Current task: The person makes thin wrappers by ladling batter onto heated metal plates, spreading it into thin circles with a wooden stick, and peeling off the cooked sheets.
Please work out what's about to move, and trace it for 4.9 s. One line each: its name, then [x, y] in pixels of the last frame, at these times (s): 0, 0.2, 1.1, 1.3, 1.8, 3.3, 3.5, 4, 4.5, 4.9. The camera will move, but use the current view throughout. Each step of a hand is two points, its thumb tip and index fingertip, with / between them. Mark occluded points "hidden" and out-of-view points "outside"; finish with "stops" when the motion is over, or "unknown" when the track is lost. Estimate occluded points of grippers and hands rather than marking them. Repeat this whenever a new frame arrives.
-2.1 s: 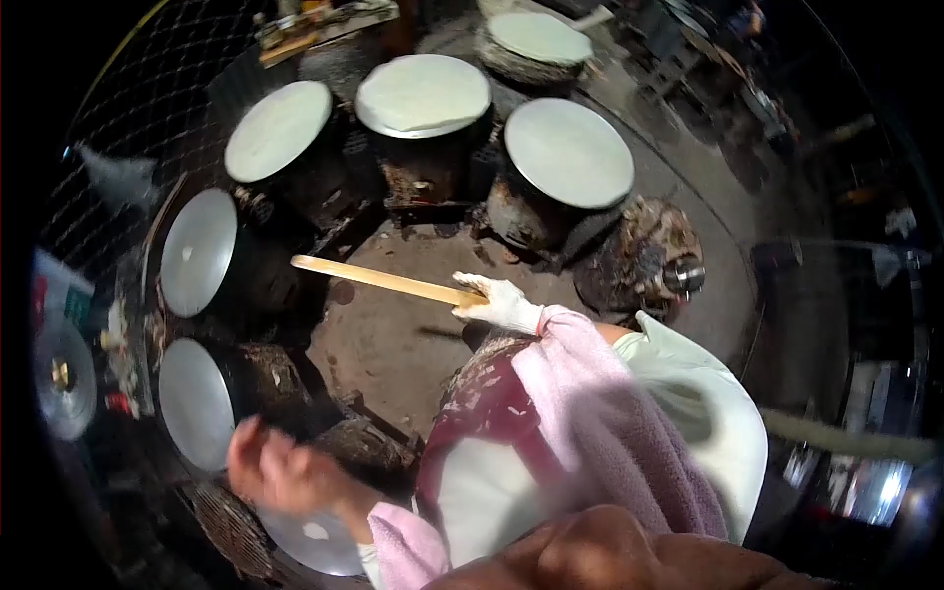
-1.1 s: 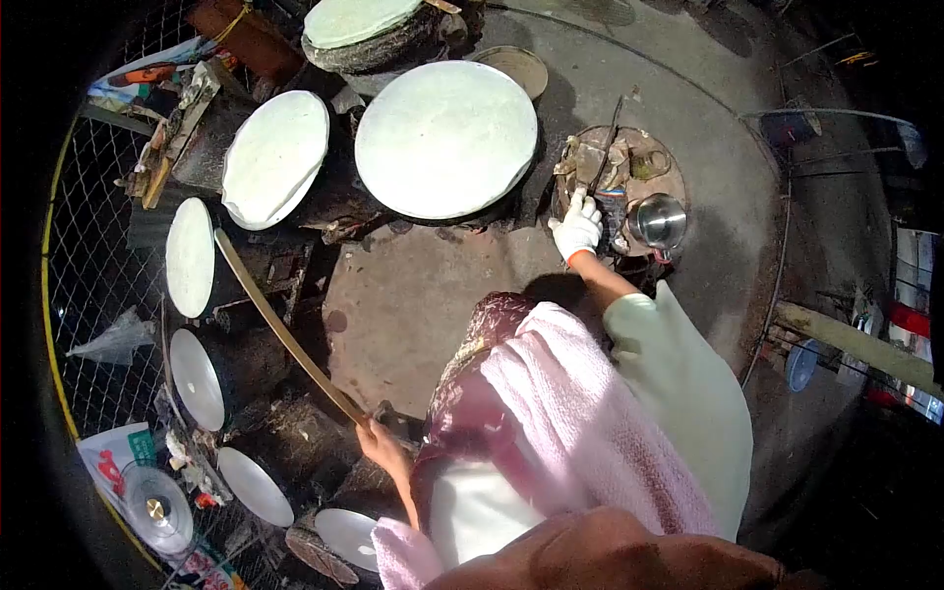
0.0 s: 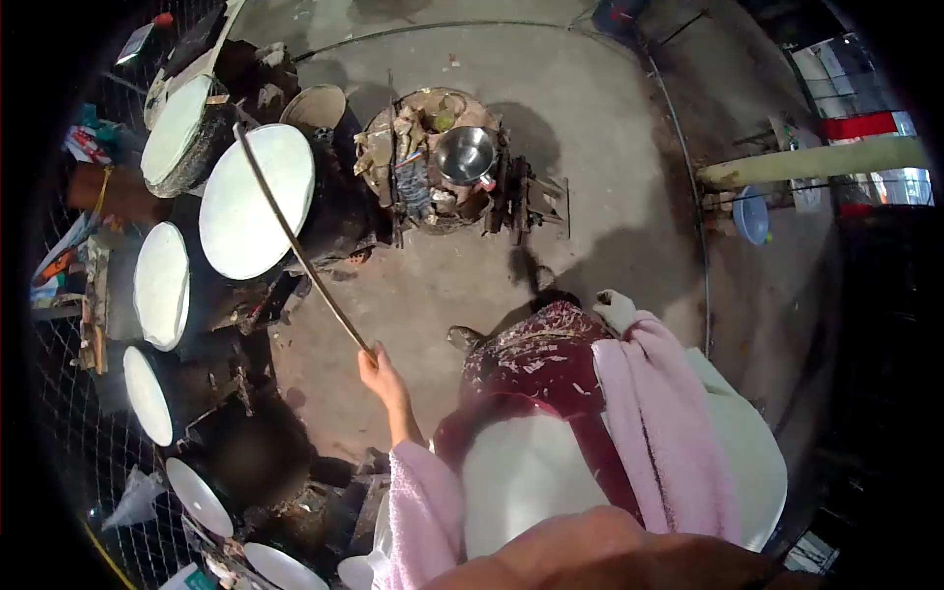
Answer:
long flat wooden stick: [299, 251] [306, 273] [404, 394] [410, 372] [436, 280] [671, 204] [640, 232] [597, 174] [586, 188] [570, 151]
small wooden stool: [546, 206] [546, 206] [540, 191] [547, 190] [643, 159] [723, 152] [708, 146] hidden hidden hidden
left hand: [377, 344]/[380, 357] [411, 345]/[415, 351] [530, 387]/[528, 400] [526, 365]/[523, 377] [558, 278]/[550, 289] [667, 219]/[661, 232] [667, 241]/[665, 253] [640, 223]/[638, 226] [642, 214]/[645, 213] [626, 161]/[625, 162]
right hand: [595, 306]/[598, 293] [600, 286]/[600, 275] [512, 200]/[525, 191] [528, 199]/[534, 194] [644, 150]/[646, 156] [724, 163]/[727, 155] [710, 162]/[712, 164] [617, 119]/[607, 115] [515, 110]/[496, 104] [506, 122]/[502, 123]

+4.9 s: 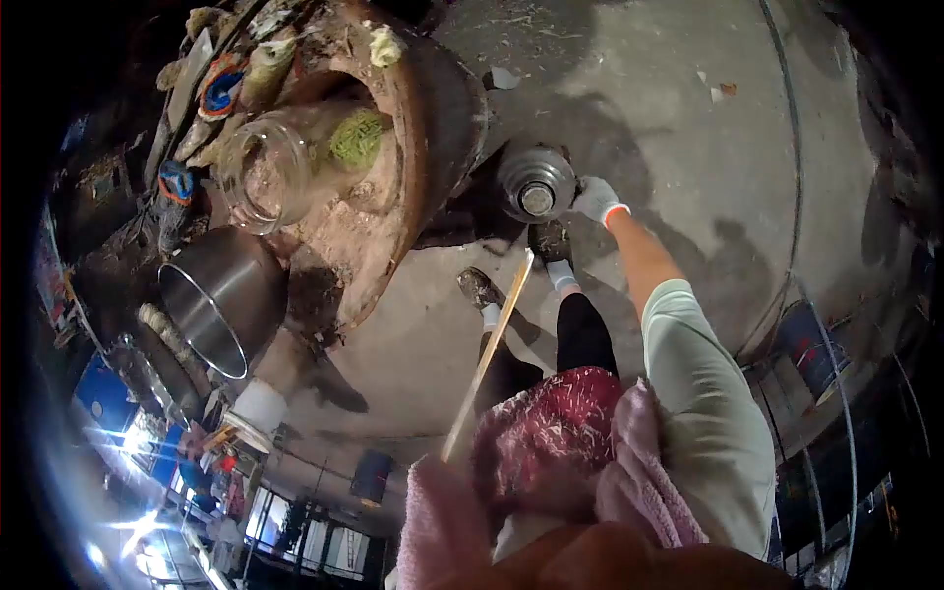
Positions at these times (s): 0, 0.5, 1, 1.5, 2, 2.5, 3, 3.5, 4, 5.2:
long flat wooden stick: [488, 354] [538, 317] [794, 369] hidden [183, 475] [248, 463] [261, 468] [265, 464] [275, 462] [287, 453]
steel thermos flask: [535, 186] [591, 231] [666, 357] [606, 446] outside [444, 557] [478, 538] [514, 521] [516, 532] outside
round thermos stopper: [537, 198] [565, 215] [599, 496] outside [287, 537] [333, 526] [337, 523] [342, 521] [349, 518] [352, 511]
left hand: [444, 472]/[446, 468] [452, 447]/[450, 441] [622, 457]/[596, 393] outside [293, 537]/[287, 523] [336, 519]/[336, 510] [341, 517]/[345, 507] [345, 513]/[350, 505] [352, 510]/[358, 502] [357, 501]/[366, 496]
right hand: [565, 204]/[568, 193] [602, 273]/[608, 259] [668, 421]/[679, 400] [638, 524]/[664, 491] outside outside outside/[625, 559] outside/[642, 512] outside/[641, 530] outside

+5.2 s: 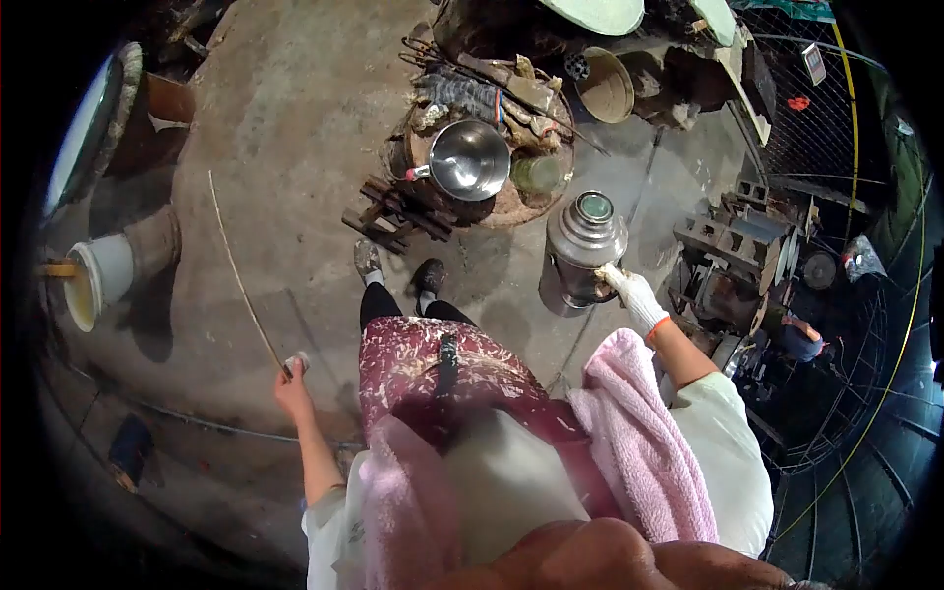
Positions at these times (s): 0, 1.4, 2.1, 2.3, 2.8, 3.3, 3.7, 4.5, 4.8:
long flat wooden stick: [238, 280] [227, 288] [227, 237] [247, 178] [626, 182] [597, 272] [540, 284] [490, 283] [493, 282]
steel thermos flask: [586, 248] [540, 264] [538, 262] [531, 251] [537, 277] [532, 294] [513, 252] [479, 230] [463, 240]
round thermos stopper: [297, 363] [284, 365] [286, 325] [310, 289] [527, 249] [524, 237] [524, 232] [492, 224] [475, 244]
left hand: [296, 359]/[295, 363] [279, 362]/[280, 367] [283, 325]/[277, 325] [311, 296]/[294, 286] [539, 259]/[522, 234] [547, 290]/[546, 255] [480, 296]/[480, 276] [415, 304]/[421, 284] [417, 307]/[420, 289]
right hand: [606, 265]/[602, 280] [547, 242]/[568, 273] [547, 252]/[566, 276] [549, 262]/[553, 279] [551, 304]/[550, 302] [539, 316]/[539, 313] [513, 267]/[511, 268] [471, 239]/[469, 239] [455, 253]/[455, 253]

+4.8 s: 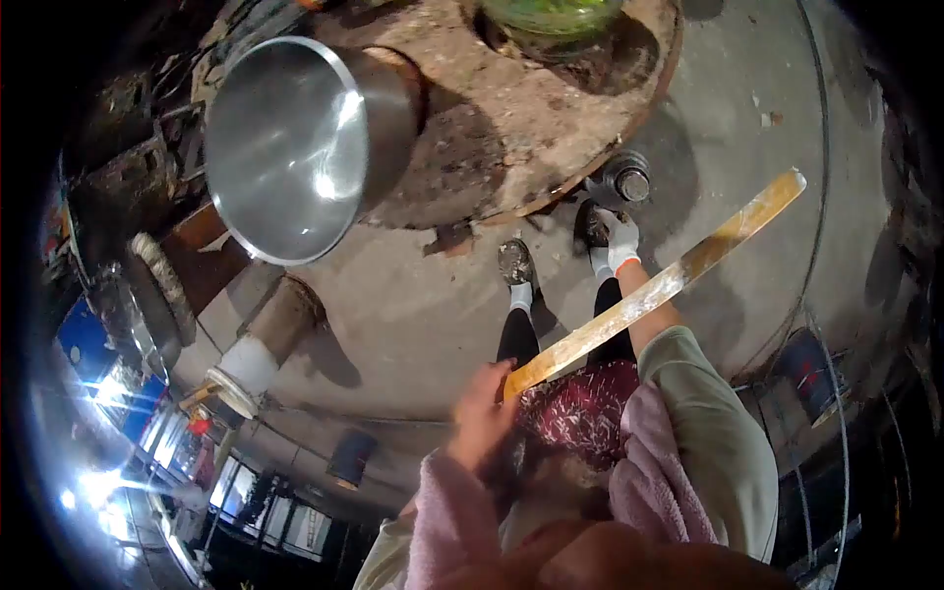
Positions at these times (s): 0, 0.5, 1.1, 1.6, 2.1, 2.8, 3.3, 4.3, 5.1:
long flat wooden stick: [659, 289] [561, 431] [154, 530] [70, 331] [78, 273] [74, 280] [87, 252] [97, 262] [86, 340]
metal ladle with blue-trimmed handle: hidden hidden [112, 291] [112, 291] [112, 291] [104, 328] [75, 412] [121, 313] [78, 412]
left hand: [516, 389]/[509, 364] [450, 497]/[418, 481] [280, 560]/[240, 542] [202, 463]/[200, 453] [115, 364]/[124, 346] [113, 316]/[113, 313] [84, 411]/[84, 404] [136, 315]/[143, 318] [91, 407]/[86, 402]
right hand: [602, 211]/[603, 208] [533, 437]/[532, 415] [250, 573]/[247, 544] [134, 395]/[125, 372] [97, 316]/[96, 299] [62, 306]/[63, 288] [74, 247]/[79, 236] [83, 278]/[82, 253] [68, 321]/[67, 309]

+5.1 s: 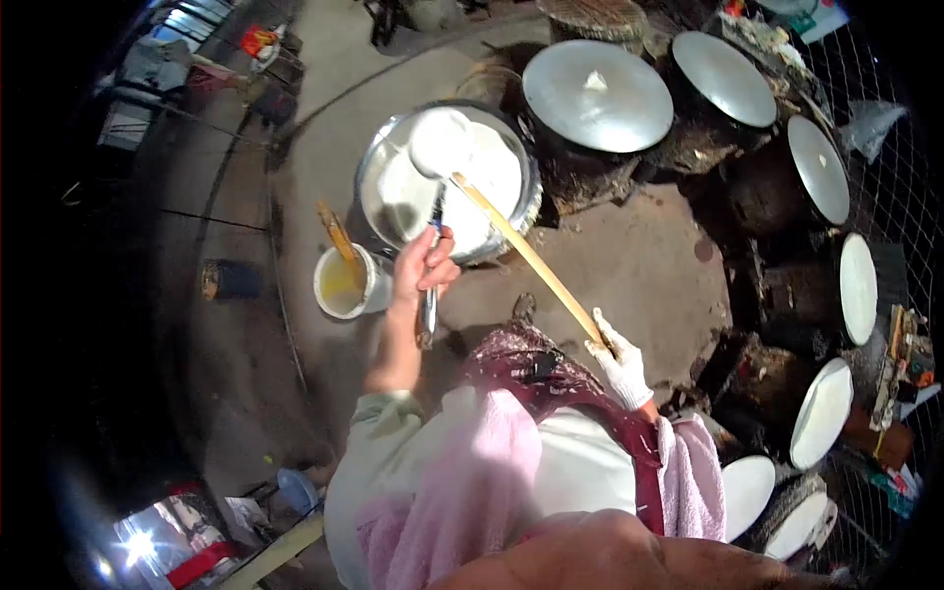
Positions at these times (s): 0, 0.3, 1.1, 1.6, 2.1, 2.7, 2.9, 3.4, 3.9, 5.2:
long flat wooden stick: [531, 260] [627, 173] [529, 69] [654, 17] [680, 88] [649, 95] [650, 79] [646, 77] [624, 70] [602, 71]
metal ladle with blue-trimmed handle: [438, 211] [382, 149] [506, 93] [636, 26] [644, 57] [569, 50] [553, 50] [526, 70] [541, 80] [554, 122]
left hand: [425, 227]/[446, 232] [376, 160]/[392, 163] [478, 140]/[498, 134] [615, 56]/[631, 63] [643, 82]/[637, 84] [574, 92]/[562, 84] [563, 93]/[551, 87] [537, 116]/[531, 115] [556, 128]/[554, 129] [573, 166]/[576, 172]
right hand: [593, 348]/[602, 315] [627, 293]/[637, 270] [606, 96]/[598, 87] [682, 68]/[685, 57] [705, 127]/[709, 115] [671, 126]/[671, 123] [674, 117]/[678, 110] [672, 112]/[674, 112] [668, 101]/[663, 99] [660, 77]/[649, 77]

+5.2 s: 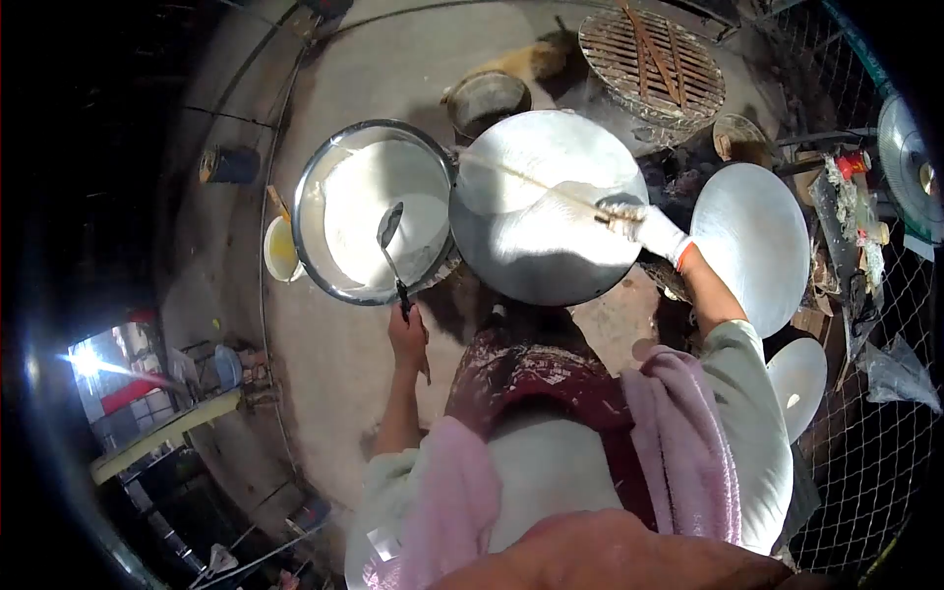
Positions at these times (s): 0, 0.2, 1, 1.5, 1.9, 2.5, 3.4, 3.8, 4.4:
long flat wooden stick: [543, 187] [542, 217] [540, 241] [490, 267] [531, 267] [502, 284] [598, 303] [630, 189] [639, 280]
metal ladle with blue-trimmed handle: [395, 271] [394, 278] [434, 301] [384, 279] [322, 308] [346, 314] [407, 344] [399, 350] hidden
left hand: [413, 307]/[416, 312] [413, 312]/[414, 316] [438, 319]/[432, 313] [387, 328]/[389, 318] [334, 344]/[338, 342] [360, 353]/[363, 351] [419, 381]/[420, 378] [416, 390]/[416, 385] [444, 371]/[425, 353]
right hand: [617, 230]/[609, 218] [625, 242]/[614, 225] [616, 272]/[607, 256] [486, 314]/[485, 311] [512, 310]/[518, 311] [531, 327]/[545, 326] [617, 329]/[626, 320] [634, 216]/[651, 198] [634, 320]/[641, 304]

